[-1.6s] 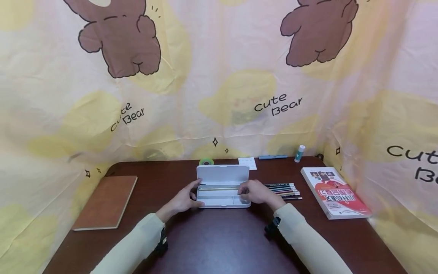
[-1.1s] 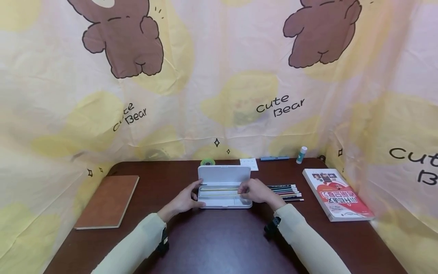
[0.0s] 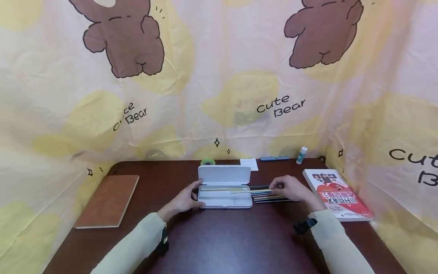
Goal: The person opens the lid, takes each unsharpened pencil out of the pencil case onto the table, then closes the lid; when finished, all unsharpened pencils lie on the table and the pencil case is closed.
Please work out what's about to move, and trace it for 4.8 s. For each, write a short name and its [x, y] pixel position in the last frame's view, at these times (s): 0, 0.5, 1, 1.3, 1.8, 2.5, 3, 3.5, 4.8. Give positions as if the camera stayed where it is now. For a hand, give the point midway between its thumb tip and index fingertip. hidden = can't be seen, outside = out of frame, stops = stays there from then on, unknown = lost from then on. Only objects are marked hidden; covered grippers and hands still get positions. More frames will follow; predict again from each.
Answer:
yellow unsharpened pencil: [252, 191] [268, 195] [275, 203] stops
yellow unsharpened pencil: [223, 188] [223, 188] [223, 188] [223, 188] [223, 188] [223, 188] [223, 188] [224, 192] [225, 198]
right hand: [275, 190] [292, 194] [298, 203] [298, 203] [294, 199] [268, 188] [250, 192] [246, 195] [245, 197]

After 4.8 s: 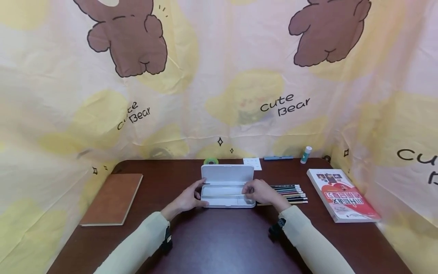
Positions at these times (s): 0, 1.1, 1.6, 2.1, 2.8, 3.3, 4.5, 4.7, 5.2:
yellow unsharpened pencil: [228, 197] [252, 192] [274, 194] [280, 202] [280, 205] stops
right hand: [248, 196] [277, 192] [295, 195] [304, 202] [304, 205] [301, 203] [262, 177] [259, 175] [257, 172]

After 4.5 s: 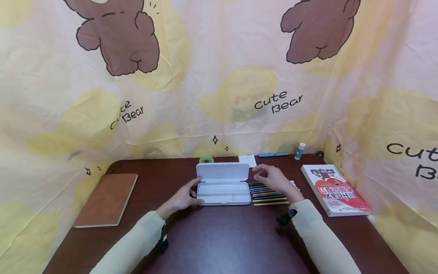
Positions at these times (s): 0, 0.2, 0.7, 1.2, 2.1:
right hand: [257, 174] [254, 172] [252, 170] [253, 175] [249, 192]

